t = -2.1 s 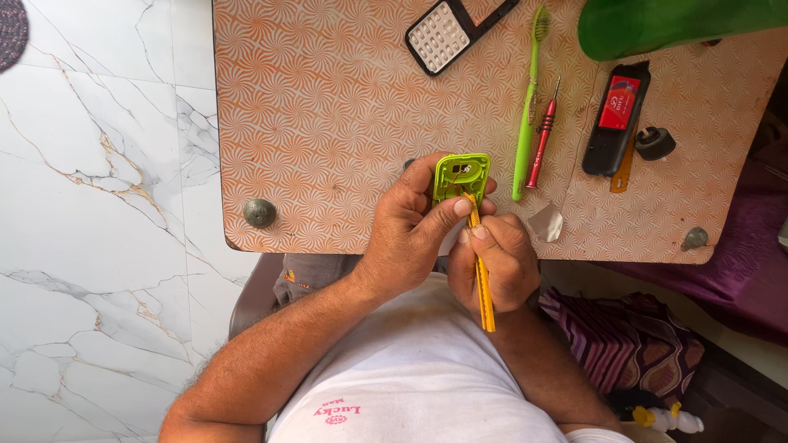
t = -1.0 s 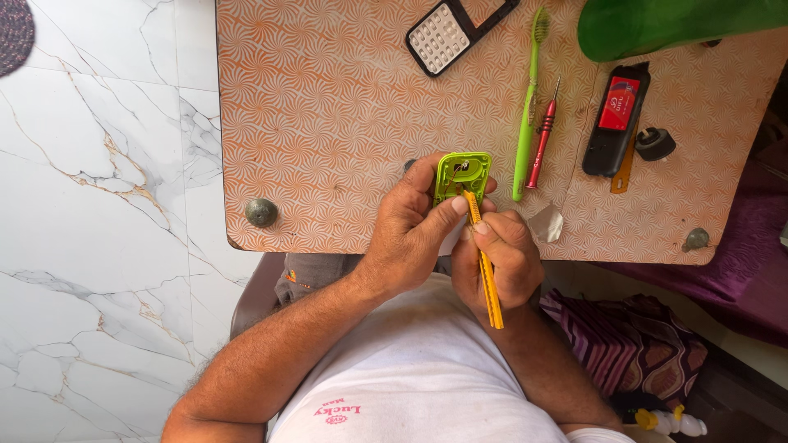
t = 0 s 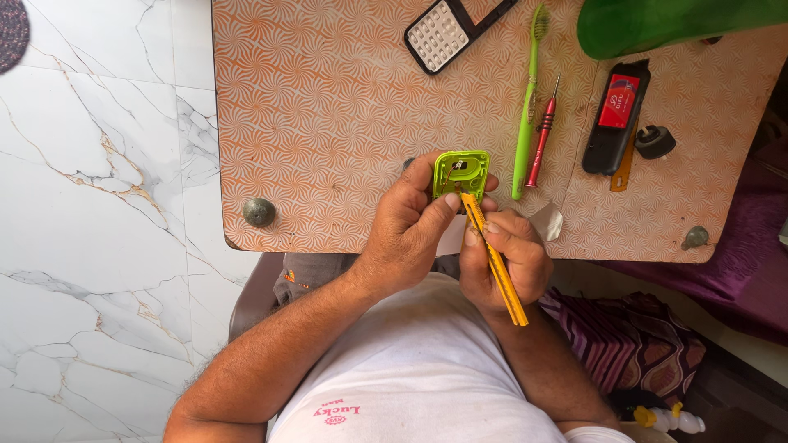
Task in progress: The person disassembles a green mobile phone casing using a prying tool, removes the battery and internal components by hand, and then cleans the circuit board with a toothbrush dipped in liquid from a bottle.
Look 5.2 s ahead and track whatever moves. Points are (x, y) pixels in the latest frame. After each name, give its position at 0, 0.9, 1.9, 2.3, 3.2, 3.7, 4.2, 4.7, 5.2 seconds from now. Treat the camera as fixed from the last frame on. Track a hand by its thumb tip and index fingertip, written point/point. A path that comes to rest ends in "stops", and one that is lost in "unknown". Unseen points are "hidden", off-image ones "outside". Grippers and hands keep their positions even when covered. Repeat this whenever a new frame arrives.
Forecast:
yellow utility knife: (494, 258) (504, 252) (509, 246) (510, 242) (510, 242) (512, 241) (514, 239) (508, 247) (506, 243)

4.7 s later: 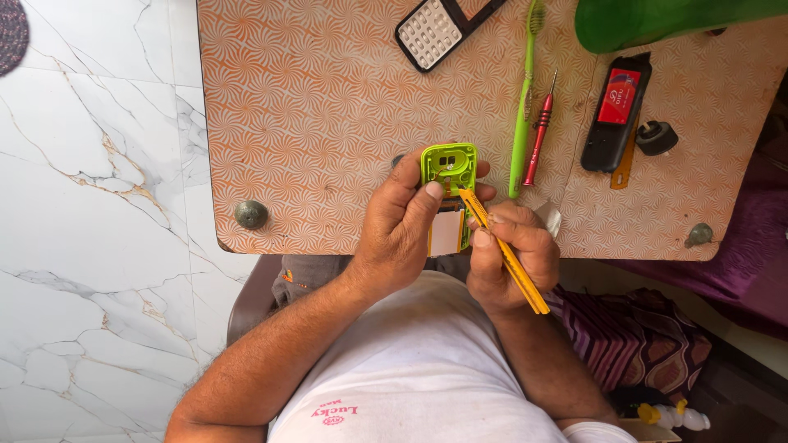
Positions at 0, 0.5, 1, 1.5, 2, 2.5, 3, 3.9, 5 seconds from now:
yellow utility knife: (504, 250) (501, 246) (514, 248) (538, 231) (549, 263) (563, 221) (558, 219) (560, 226) (504, 250)
left hand: (439, 182)/(462, 155) (440, 187)/(453, 141) (443, 196)/(460, 137) (444, 195)/(463, 136) (439, 192)/(458, 133) (448, 191)/(466, 137) (452, 192)/(470, 139) (451, 194)/(470, 141) (441, 183)/(456, 132)
right hand: (485, 232)/(501, 224) (484, 227)/(494, 220) (490, 227)/(503, 220) (512, 218)/(515, 205) (517, 237)/(529, 232) (513, 209)/(535, 196) (510, 203)/(530, 196) (513, 208)/(532, 202) (487, 229)/(502, 220)

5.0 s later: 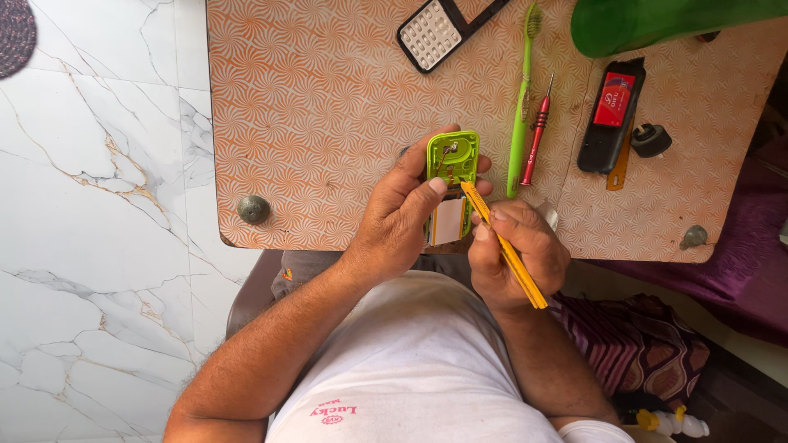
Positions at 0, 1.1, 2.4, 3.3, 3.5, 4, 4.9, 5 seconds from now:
yellow utility knife: (504, 244) (503, 234) (495, 240) (496, 238) (491, 238) (489, 237) (510, 232) (511, 232)
left hand: (442, 179)/(456, 131) (448, 186)/(460, 131) (448, 179)/(463, 142) (448, 180)/(464, 142) (450, 182)/(462, 141) (449, 185)/(460, 142) (450, 183)/(467, 147) (450, 183)/(467, 149)
right hand: (487, 223)/(502, 214) (486, 214)/(499, 206) (480, 219)/(495, 209) (481, 218)/(496, 208) (476, 216)/(490, 209) (474, 213)/(489, 206) (492, 212)/(502, 206) (494, 212)/(504, 206)

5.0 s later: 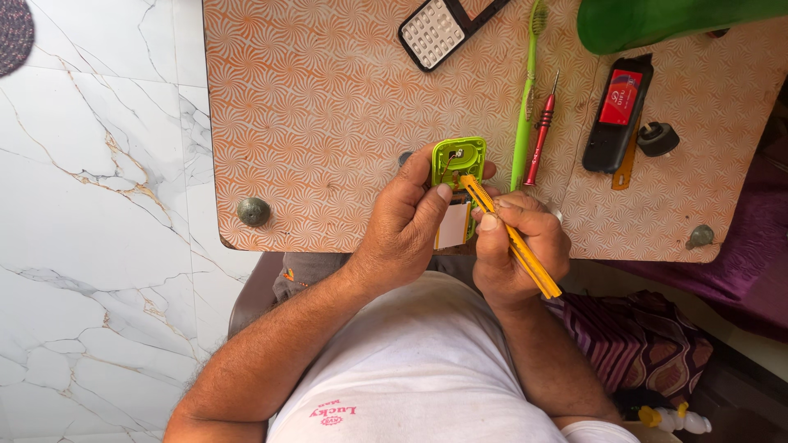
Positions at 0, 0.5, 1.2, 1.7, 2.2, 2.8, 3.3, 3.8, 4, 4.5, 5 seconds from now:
yellow utility knife: (511, 236) (518, 231) (521, 226) (520, 227) (523, 224) (526, 224) (527, 224) (531, 225) (530, 227) (521, 227) (531, 224)
right hand: (494, 216)/(504, 209) (499, 214)/(508, 209) (503, 211)/(512, 207) (502, 211)/(512, 207) (504, 211)/(512, 206) (507, 212)/(515, 205) (508, 213)/(516, 206) (512, 215)/(523, 207) (509, 217)/(523, 208) (500, 213)/(511, 207) (509, 216)/(518, 206)

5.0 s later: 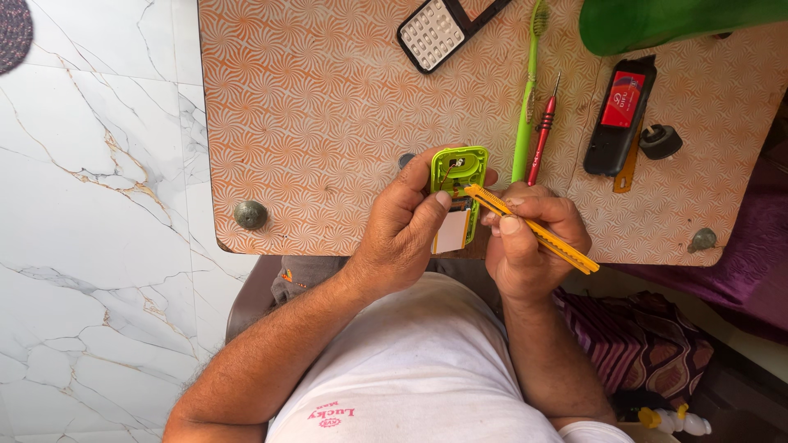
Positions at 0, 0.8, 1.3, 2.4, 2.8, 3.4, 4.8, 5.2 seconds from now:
lime green phone casing: (456, 197) (456, 198) (455, 198) (433, 199) (433, 195) (468, 173) (429, 160) (419, 153)
yellow utility knife: (532, 228) (535, 234) (541, 238) (412, 344) (391, 366) (471, 331) (409, 376) (557, 376)
phone circuit board with white screen and wired speaker: (451, 229) (450, 229) (449, 231) (439, 230) (436, 232) hidden (425, 227) (418, 213)
left hand: (447, 192)/(467, 153) (446, 194)/(469, 155) (443, 195)/(469, 158) (418, 209)/(432, 124) (459, 249)/(411, 135) (501, 295)/(466, 187) (411, 163)/(420, 98) (356, 156)/(400, 83)
right hand: (510, 219)/(519, 208) (509, 220)/(520, 212) (512, 221)/(519, 213) (410, 229)/(454, 219) (432, 231)/(466, 219) (476, 267)/(510, 206) (436, 227)/(468, 205) (532, 233)/(565, 230)

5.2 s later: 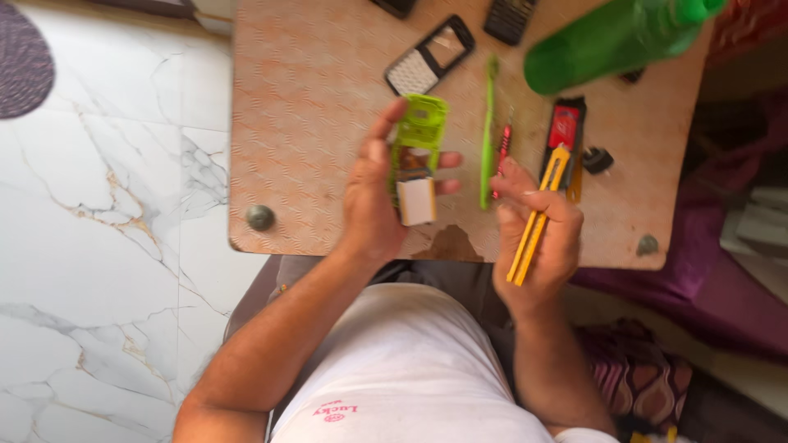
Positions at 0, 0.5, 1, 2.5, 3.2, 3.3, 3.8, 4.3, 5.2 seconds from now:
lime green phone casing: (416, 149) (419, 151) (420, 143) (412, 136) (422, 160) (420, 160) (364, 221) (369, 143) (367, 138)
yellow utility knife: (538, 215) (562, 197) (573, 189) stops
phone circuit board with white screen and wired speaker: (416, 198) (414, 197) (419, 193) (450, 140) (449, 135) (458, 133) (458, 134) (463, 176) (458, 177)
left hand: (371, 145)/(399, 102) (360, 148)/(400, 93) (343, 155)/(399, 87) (379, 199)/(442, 180) (421, 193)/(442, 156) (410, 195)/(433, 162) (340, 239)/(366, 219) (365, 166)/(361, 102) (348, 147)/(361, 103)
right hand: (506, 205)/(530, 196) (538, 193)/(532, 182) (399, 236)/(452, 193) (440, 170)/(461, 130) (445, 166)/(467, 118) (451, 161)/(476, 115) (450, 163)/(472, 125) (448, 197)/(472, 166) (443, 160)/(455, 139)

